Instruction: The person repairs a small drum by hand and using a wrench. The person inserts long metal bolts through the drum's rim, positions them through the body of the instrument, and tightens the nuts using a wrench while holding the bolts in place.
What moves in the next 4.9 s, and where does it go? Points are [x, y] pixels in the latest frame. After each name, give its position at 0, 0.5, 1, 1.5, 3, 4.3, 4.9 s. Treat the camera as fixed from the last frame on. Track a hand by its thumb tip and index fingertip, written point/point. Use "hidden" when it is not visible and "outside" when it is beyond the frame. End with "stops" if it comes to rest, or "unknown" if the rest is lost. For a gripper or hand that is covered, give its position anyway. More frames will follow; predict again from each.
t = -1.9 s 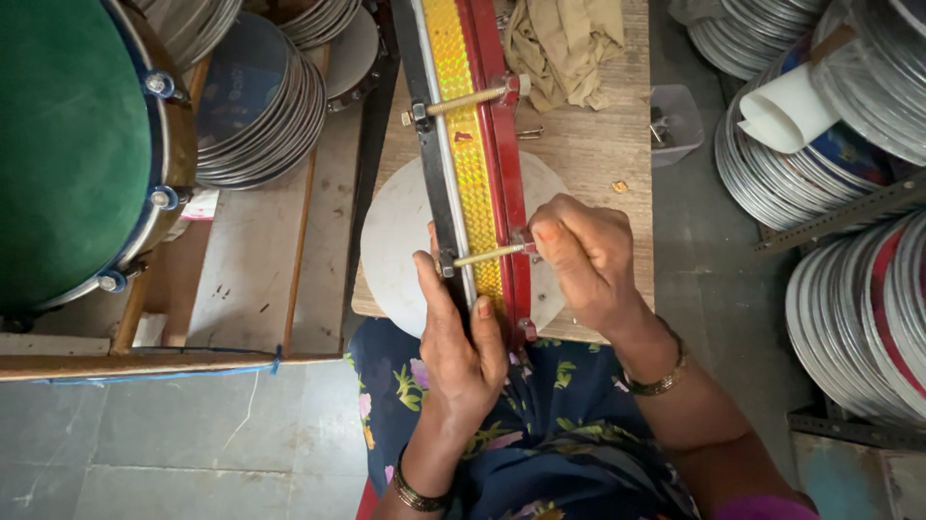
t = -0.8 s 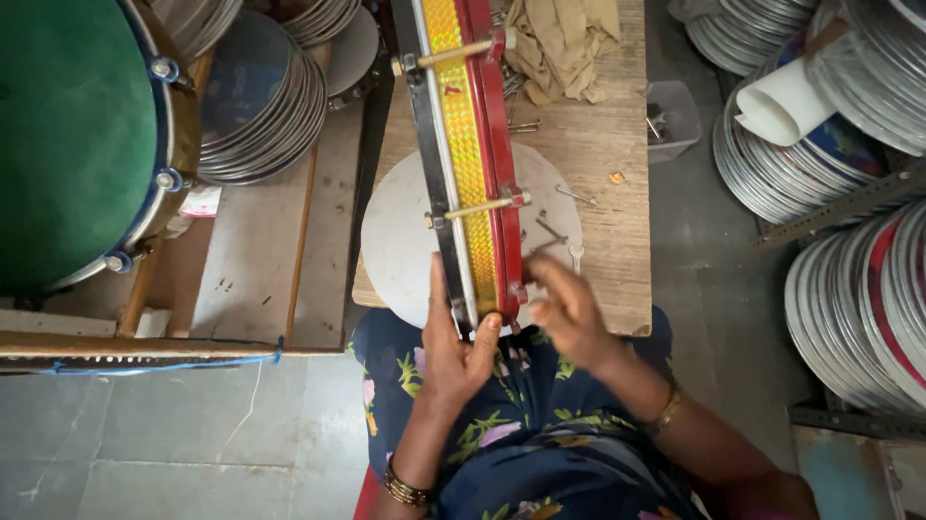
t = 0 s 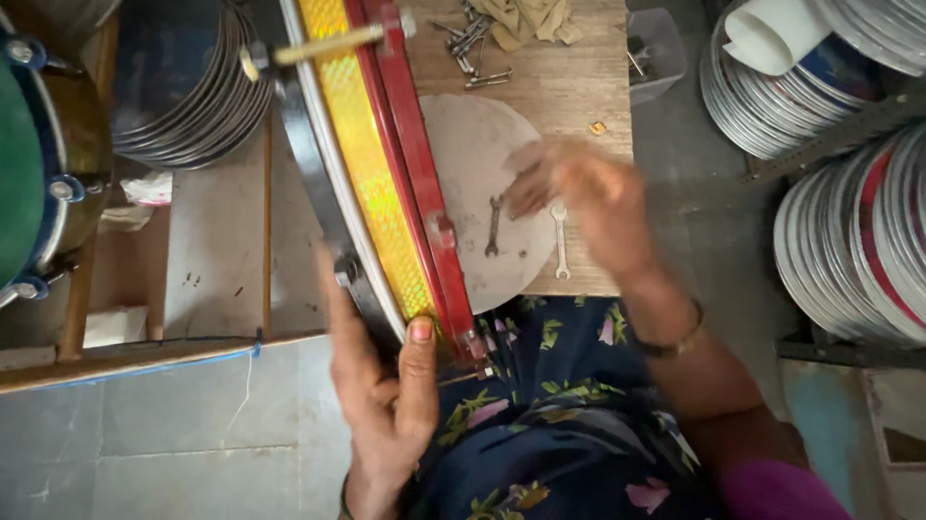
small drum with red and black rims and a gold band: [369, 166] [384, 139] [397, 141] [393, 138] [385, 133] [391, 143] [367, 109]
long brass bolt: hidden hidden hidden [432, 296] [389, 168] [394, 169] [384, 176]
small silver hex nut: [407, 25] hidden hidden hidden outside hidden outside
left hand: [420, 318]/[328, 257] [409, 247]/[311, 172] [423, 258]/[402, 224] [441, 310]/[418, 273] [331, 215]/[319, 175] [427, 212]/[269, 139] [405, 233]/[313, 195]
right hand: [558, 172]/[525, 173] [523, 227]/[510, 218] [545, 181]/[535, 165] [451, 290]/[459, 266] [458, 283]/[462, 251] [559, 147]/[560, 132] [521, 173]/[516, 161]

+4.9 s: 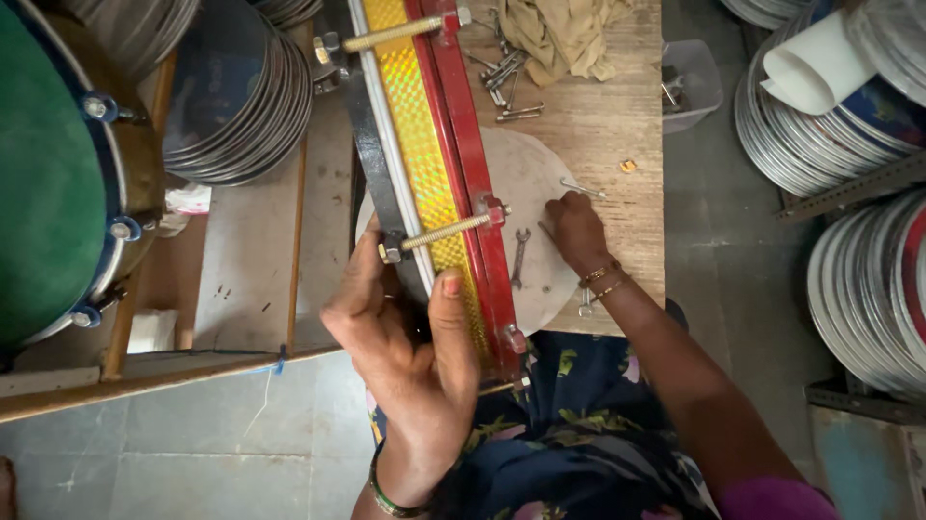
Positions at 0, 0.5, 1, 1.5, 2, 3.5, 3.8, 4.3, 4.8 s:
small drum with red and black rims and a gold band: [427, 173] [441, 174] [455, 185] [382, 226] [409, 217] [467, 208] [471, 217] [471, 206] [459, 199]
long brass bolt: [438, 233] [458, 236] [468, 233] [462, 235] [473, 239] [490, 249] [490, 248] [483, 205] [452, 162]
small silver hex nut: [542, 219] [535, 214] [543, 196] hidden hidden [562, 211] [558, 216] [553, 176] [516, 133]
small silver hex nut: [463, 16] [488, 22] hidden hidden hidden [519, 51] [526, 47] hidden hidden
left hand: [454, 284]/[374, 248] [465, 284]/[391, 245] [475, 281]/[405, 241] [488, 284]/[411, 250] [480, 287]/[412, 251] [488, 293]/[417, 251] [487, 293]/[416, 246] [501, 311]/[429, 251] [481, 351]/[440, 298]
right hand: [550, 214]/[546, 203] [553, 223]/[553, 201] [557, 205]/[556, 190] [577, 160]/[572, 162] unknown

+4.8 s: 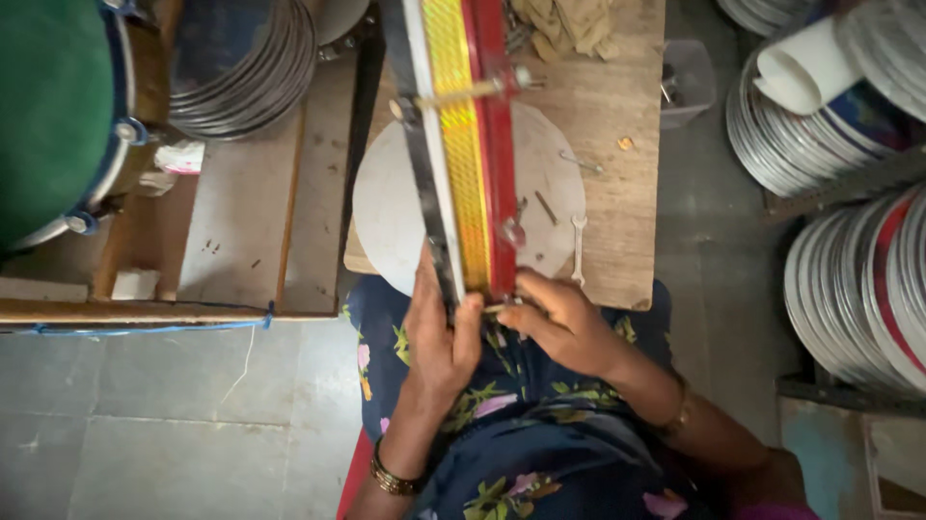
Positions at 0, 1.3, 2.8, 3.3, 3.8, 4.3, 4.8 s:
small drum with red and black rims and a gold band: [460, 137] [453, 153] [434, 131] [468, 117] [466, 113] [468, 104] [473, 101]
long brass bolt: [456, 97] [448, 45] hidden hidden outside outside outside
long brass bolt: [546, 207] [546, 207] [422, 283] [341, 171] [372, 153] [455, 125] [467, 126]
small silver hex nut: [522, 77] [523, 27] hidden hidden hidden hidden hidden
left hand: [473, 291]/[435, 235] [468, 272]/[382, 194] [406, 288]/[383, 266] [303, 199]/[281, 180] [347, 173]/[325, 156] [419, 149]/[394, 125] [425, 163]/[391, 114]
right hand: [502, 315]/[490, 293] [572, 197]/[574, 196] [462, 281]/[472, 261] [511, 260]/[511, 260] [505, 270]/[505, 266] [497, 282]/[496, 279] [496, 293]/[499, 288]

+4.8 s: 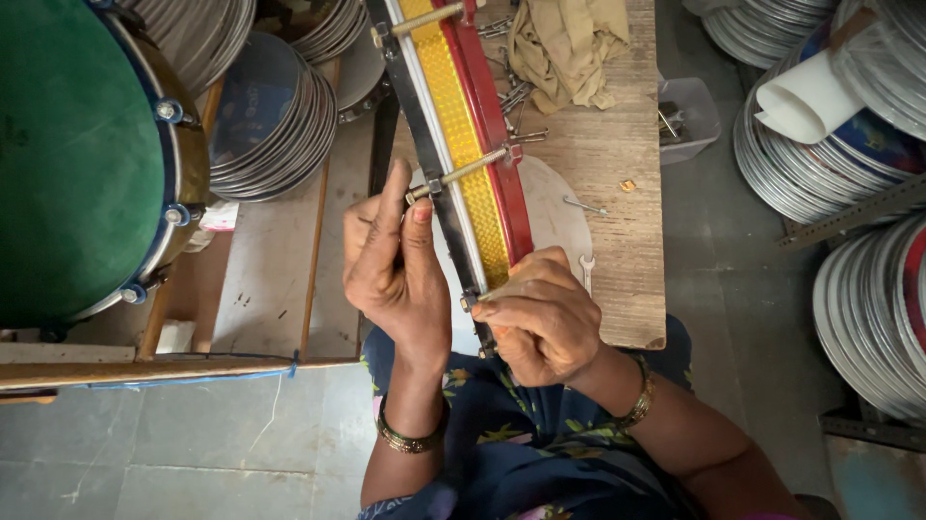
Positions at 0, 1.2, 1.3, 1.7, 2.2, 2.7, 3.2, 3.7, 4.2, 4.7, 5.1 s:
small drum with red and black rims and a gold band: [463, 152] [466, 158] [463, 157] [437, 191] [438, 187] [450, 188] [456, 175] [465, 171] [469, 168] [470, 170] [479, 173]
long brass bolt: [425, 19] [447, 27] [436, 30] hidden hidden hidden hidden [453, 56] [454, 71] [455, 76] [474, 79]
long brass bolt: [460, 172] [488, 179] [481, 178] [420, 151] [418, 152] [435, 160] [453, 209] [483, 224] [486, 238] [485, 240] [501, 244]
small silver hex nut: hidden [501, 10] [493, 12] hidden hidden hidden hidden [511, 41] [516, 53] [513, 61] hidden
small silver hex nut: hidden hidden hidden [547, 292] [550, 277] [552, 268] [537, 189] [537, 205] [540, 215] [538, 217] [548, 226]
left hand: [426, 204]/[395, 166] [494, 232]/[417, 164] [507, 239]/[405, 163] [449, 212]/[361, 166] [448, 211]/[361, 175] [457, 219]/[372, 166] [460, 255]/[385, 199] [474, 267]/[400, 204] [480, 277]/[406, 215] [477, 282]/[409, 222] [485, 288]/[423, 226]
right hand: [491, 313]/[492, 308] [515, 245]/[535, 171] [511, 244]/[530, 172] [562, 202]/[551, 172] [549, 302]/[541, 291] [550, 269]/[547, 262] [548, 196]/[545, 171] [534, 212]/[540, 192] [540, 219]/[543, 200] [541, 215]/[540, 209] [554, 204]/[558, 237]

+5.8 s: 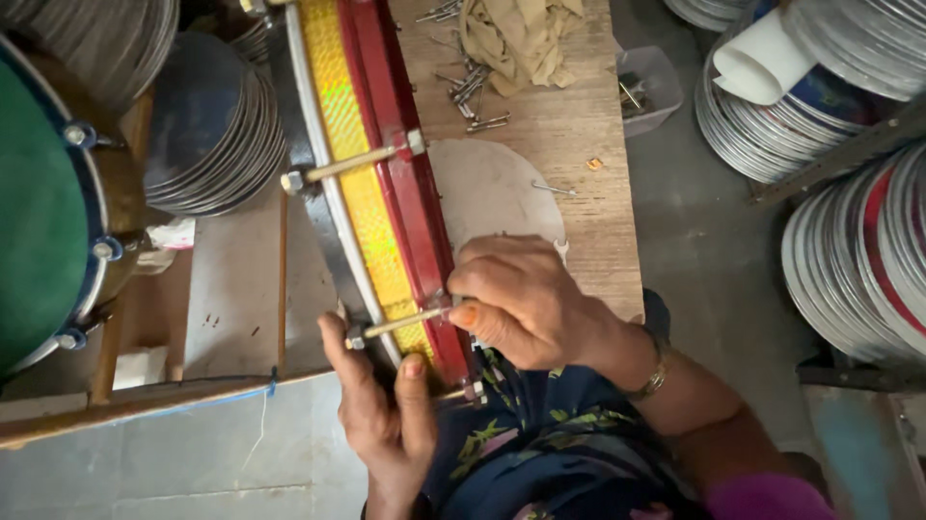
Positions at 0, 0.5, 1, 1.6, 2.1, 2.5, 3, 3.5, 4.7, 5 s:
small drum with red and black rims and a gold band: [365, 188] [372, 212] [314, 233] [348, 239] [352, 248] [368, 245] [386, 243] [407, 234] [425, 244] [422, 239]
long brass bolt: [344, 165] [327, 94] hidden hidden hidden hidden hidden hidden hidden hidden
dark steel open-ended wrench: [499, 266] [499, 266] [499, 266] [499, 266] [497, 287] [498, 290] [523, 248] [589, 265] [540, 301] [552, 300]
small silver hex nut: [479, 390] [465, 360] [343, 327] [401, 308] [424, 310] [440, 310] [454, 309] [485, 296] [506, 316] [497, 318]
left hand: [408, 356]/[328, 317] [387, 316]/[300, 277] [265, 265]/[165, 231] [312, 240]/[207, 201] [345, 244]/[252, 204] [359, 254]/[277, 213] [377, 248]/[293, 209] [400, 244]/[312, 206] [434, 264]/[350, 217] [427, 262]/[347, 214]
right hand: [455, 311]/[469, 295] [505, 232]/[479, 254] [592, 218]/[571, 248] [511, 283]/[492, 274] [506, 292]/[500, 286] [505, 297]/[505, 286] [531, 228]/[532, 229] [629, 222]/[622, 202] [563, 254]/[586, 203] [600, 272]/[627, 211]

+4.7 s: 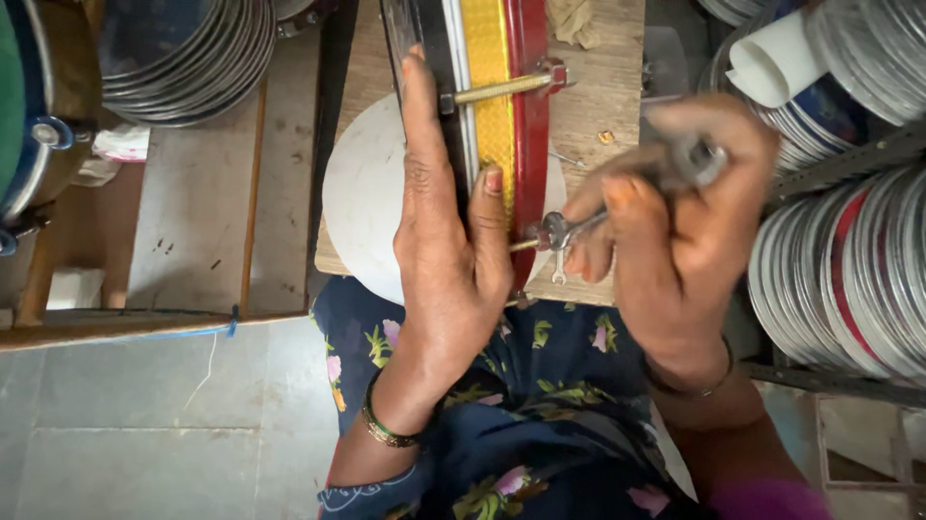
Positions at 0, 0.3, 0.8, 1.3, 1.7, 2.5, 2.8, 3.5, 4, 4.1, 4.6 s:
small drum with red and black rims and a gold band: [482, 137] [477, 132] [482, 141] [465, 126] [476, 132] [469, 135] [461, 128] [467, 125] [491, 130] [489, 133] [475, 134]
dark steel open-ended wrench: [622, 202] [657, 190] [585, 264] [586, 165] [568, 166] [552, 283] [543, 288] [538, 311] [631, 229] [620, 209] hidden
small silver hex nut: [551, 235] [547, 233] [553, 242] [535, 220] [541, 232] [531, 231] [527, 245] [546, 252] [555, 254] [556, 251] hidden
left hand: [484, 166]/[405, 88] [475, 164]/[399, 85] [484, 165]/[406, 87] [465, 155]/[393, 73] [475, 162]/[399, 79] [462, 161]/[386, 84] [453, 166]/[370, 90] [464, 174]/[384, 100] [487, 190]/[422, 107] [484, 187]/[416, 106] [469, 178]/[398, 103]
right hand: [628, 172]/[668, 114] [681, 185]/[735, 112] [605, 281]/[642, 285] [605, 99]/[600, 57] [576, 90]/[559, 74] [537, 307]/[565, 274] [539, 331]/[556, 324] [504, 418]/[520, 375] [656, 206]/[673, 193] [632, 151]/[654, 151] [519, 115]/[499, 95]

